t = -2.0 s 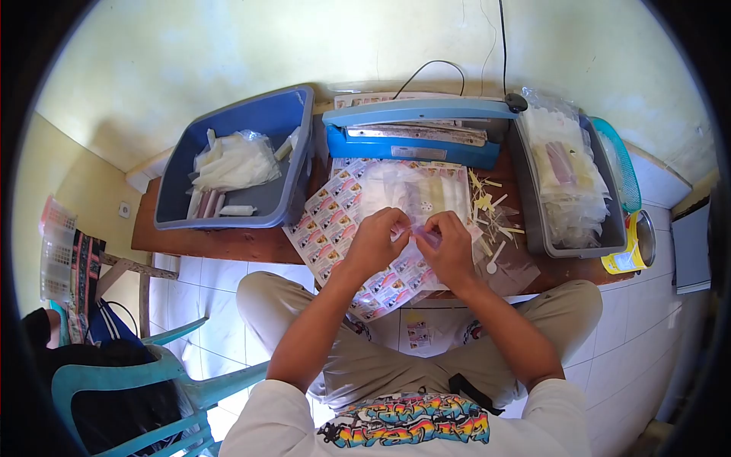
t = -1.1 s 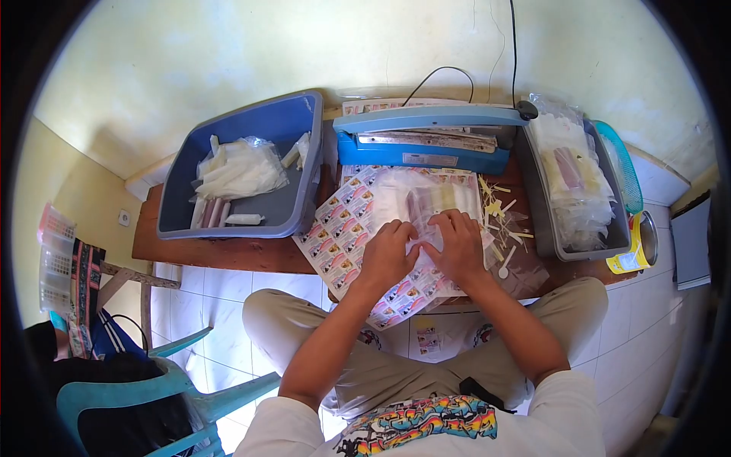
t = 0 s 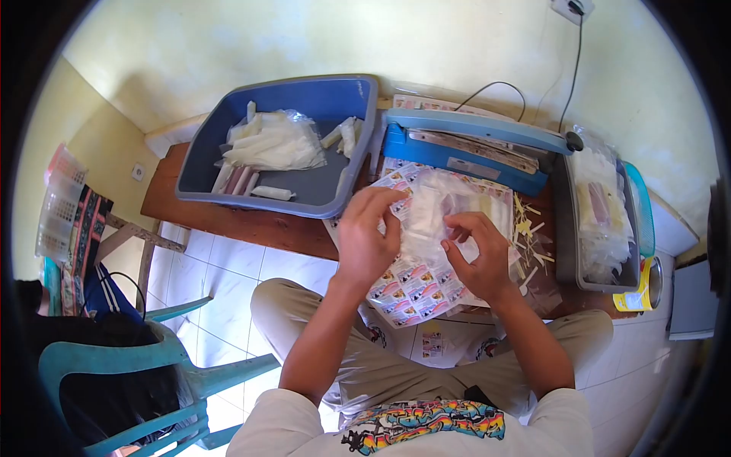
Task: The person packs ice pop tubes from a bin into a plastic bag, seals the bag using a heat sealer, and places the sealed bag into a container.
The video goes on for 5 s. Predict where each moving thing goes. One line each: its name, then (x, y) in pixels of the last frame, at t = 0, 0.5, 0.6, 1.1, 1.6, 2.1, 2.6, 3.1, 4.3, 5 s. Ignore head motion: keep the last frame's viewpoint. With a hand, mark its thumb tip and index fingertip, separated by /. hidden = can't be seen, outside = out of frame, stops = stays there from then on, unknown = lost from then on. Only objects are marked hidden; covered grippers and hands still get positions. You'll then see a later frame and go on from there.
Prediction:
clear plastic bag of ice pops: (461, 217) (461, 217) (461, 217) (461, 217) (461, 217) (461, 217) (461, 217) (477, 220) (472, 217) (474, 211)
white ice pop tube: (273, 193) (273, 193) (273, 193) (270, 192) (259, 170) (313, 163) (451, 229) (490, 263) (446, 245) (447, 211)
left hand: (385, 213)/(401, 196) (242, 169)/(250, 153) (239, 174)/(247, 160) (240, 186)/(250, 170) (242, 177)/(246, 167) (297, 164)/(297, 147) (432, 226)/(440, 208) (446, 256)/(456, 223) (435, 240)/(440, 226) (435, 246)/(446, 233)
right hand: (446, 242)/(448, 221) (282, 165)/(276, 146) (273, 168)/(268, 154) (283, 198)/(286, 187) (263, 177)/(262, 165) (320, 170)/(319, 154) (452, 242)/(456, 222) (484, 269)/(487, 249) (448, 261)/(451, 244) (454, 241)/(464, 225)

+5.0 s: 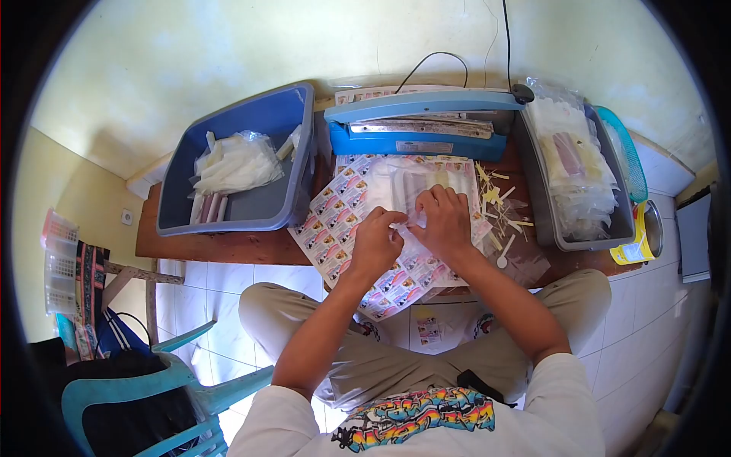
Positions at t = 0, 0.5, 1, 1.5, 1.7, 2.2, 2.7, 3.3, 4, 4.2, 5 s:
clear plastic bag of ice pops: (432, 190) (433, 187) (431, 191) (430, 192) (431, 195) (431, 195) (432, 194) (430, 202) (430, 203) (430, 201) (428, 161)
left hand: (395, 234)/(404, 218) (404, 235)/(412, 222) (408, 229)/(408, 212) (407, 229)/(406, 213) (419, 230)/(416, 213) (428, 226)/(424, 208) (414, 226)/(423, 209) (399, 248)/(409, 215) (400, 234)/(400, 232) (398, 217)/(398, 214) (383, 133)/(386, 130)
right hand: (413, 225)/(419, 207) (423, 220)/(424, 208) (437, 224)/(434, 206) (442, 229)/(440, 207) (451, 225)/(456, 201) (464, 228)/(461, 206) (469, 227)/(465, 208) (481, 239)/(479, 217) (480, 230)/(481, 224) (484, 217)/(485, 211) (477, 148)/(478, 137)

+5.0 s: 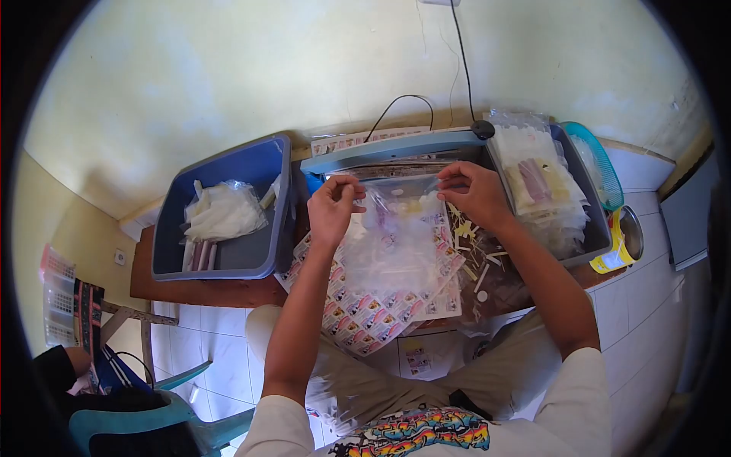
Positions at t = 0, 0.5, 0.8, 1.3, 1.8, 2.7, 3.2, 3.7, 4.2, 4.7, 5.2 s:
clear plastic bag of ice pops: (400, 203) (399, 197) (398, 196) (398, 193) (400, 190) (405, 191) (403, 191) (407, 189) stops
left hand: (354, 183)/(357, 180) (354, 180)/(352, 175) (352, 181)/(351, 176) (355, 167)/(353, 169) (359, 168)/(359, 165) (386, 203)/(385, 176) (384, 199)/(371, 170) (384, 200)/(374, 175) (385, 201)/(379, 174) (383, 198)/(368, 167) (384, 197)/(363, 169)
right hand: (442, 189)/(443, 179) (442, 174)/(445, 161) (444, 173)/(445, 161) (444, 167)/(447, 159) (445, 157)/(444, 155) (431, 195)/(422, 179) (427, 198)/(426, 165) (436, 191)/(437, 158) (475, 138)/(475, 113) (472, 118)/(473, 97) (473, 121)/(474, 100)

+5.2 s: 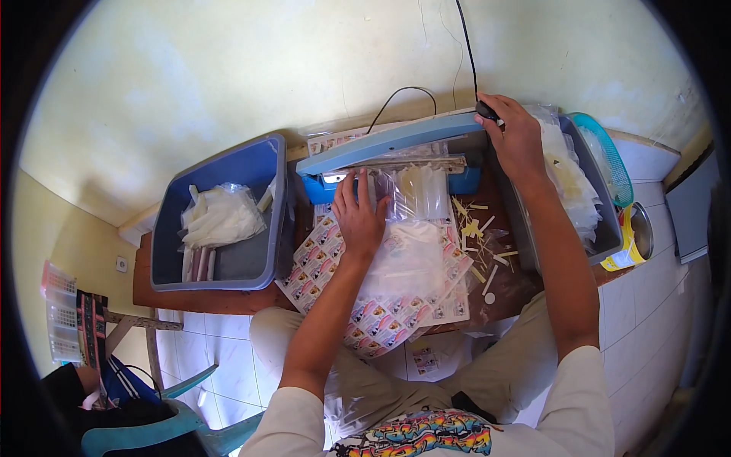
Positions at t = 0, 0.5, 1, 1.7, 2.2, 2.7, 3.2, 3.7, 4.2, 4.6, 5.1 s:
clear plastic bag of ice pops: (413, 192) (413, 192) (412, 192) (413, 193) (409, 194) (410, 194) (409, 194) (408, 194) (406, 194) (404, 195) (412, 207)
blue heat sealer arm: (395, 137) (393, 143) (393, 151) (395, 154) (394, 155) (393, 155) (393, 154) (392, 146) stops
left hand: (387, 197)/(363, 169) (386, 199)/(376, 172) (387, 199)/(376, 173) (383, 202)/(376, 174) (391, 217)/(375, 179) (392, 219)/(375, 178) (393, 220)/(375, 178) (393, 220)/(375, 177) (379, 200)/(360, 182) (378, 199)/(360, 186) (381, 218)/(371, 203)
right hand: (481, 115)/(481, 92) (482, 132)/(481, 111) (484, 151)/(483, 128) (483, 163)/(485, 134) (482, 173)/(486, 136) (482, 177)/(486, 136) (478, 178)/(485, 136) (479, 166)/(486, 124) (443, 196)/(453, 178) (430, 195)/(445, 179) (440, 216)/(447, 191)

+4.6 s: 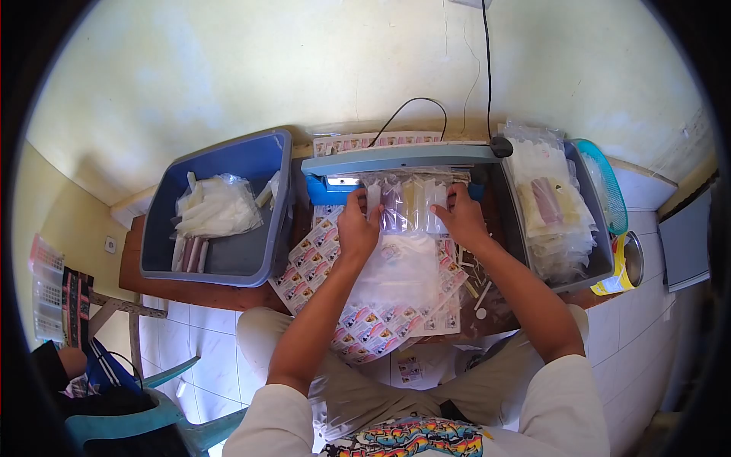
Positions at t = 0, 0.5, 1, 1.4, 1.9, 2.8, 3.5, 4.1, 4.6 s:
clear plastic bag of ice pops: (407, 205) (413, 217) (410, 242) (409, 276) (408, 280) (409, 272) (444, 240) (568, 198) (567, 197)
left hand: (380, 206)/(364, 192) (382, 226)/(374, 209) (388, 263)/(376, 241) (375, 299)/(380, 283) (371, 316)/(375, 298) (380, 292)/(382, 287) (404, 250)/(404, 245) (548, 203)/(554, 196) (549, 211)/(550, 205)
right hand: (432, 207)/(448, 193) (441, 229)/(450, 206) (445, 261)/(454, 248) (452, 296)/(451, 286) (445, 319)/(446, 306) (444, 285)/(444, 278) (493, 244)/(497, 242) (603, 204)/(606, 202) (601, 211)/(600, 204)

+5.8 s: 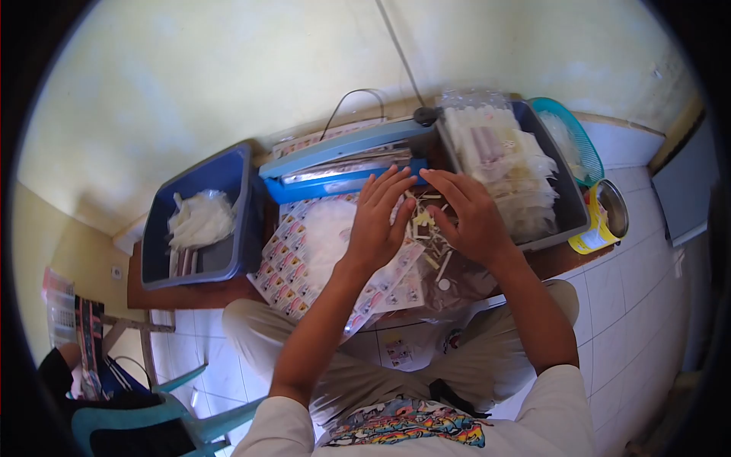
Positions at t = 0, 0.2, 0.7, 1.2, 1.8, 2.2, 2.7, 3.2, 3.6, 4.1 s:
empty clear plastic bag: (337, 238) (337, 238) (345, 248) (346, 244) (355, 248) (351, 240) (353, 248) stops
left hand: (411, 202)/(413, 177) (348, 230)/(351, 216) (340, 267)/(338, 254) (345, 262)/(342, 250) (341, 277)/(355, 268) (373, 278)/(362, 261) (349, 266)/(353, 261) (346, 265)/(340, 251) (348, 265)/(346, 257) (327, 262)/(328, 249)
right hand: (435, 207)/(426, 175) (390, 241)/(383, 209) (367, 257)/(362, 245) (367, 251)/(365, 245) (388, 252)/(379, 235) (379, 261)/(375, 246) (383, 255)/(372, 240) (382, 253)/(385, 248) (380, 263)/(381, 252) (381, 260)/(376, 249)

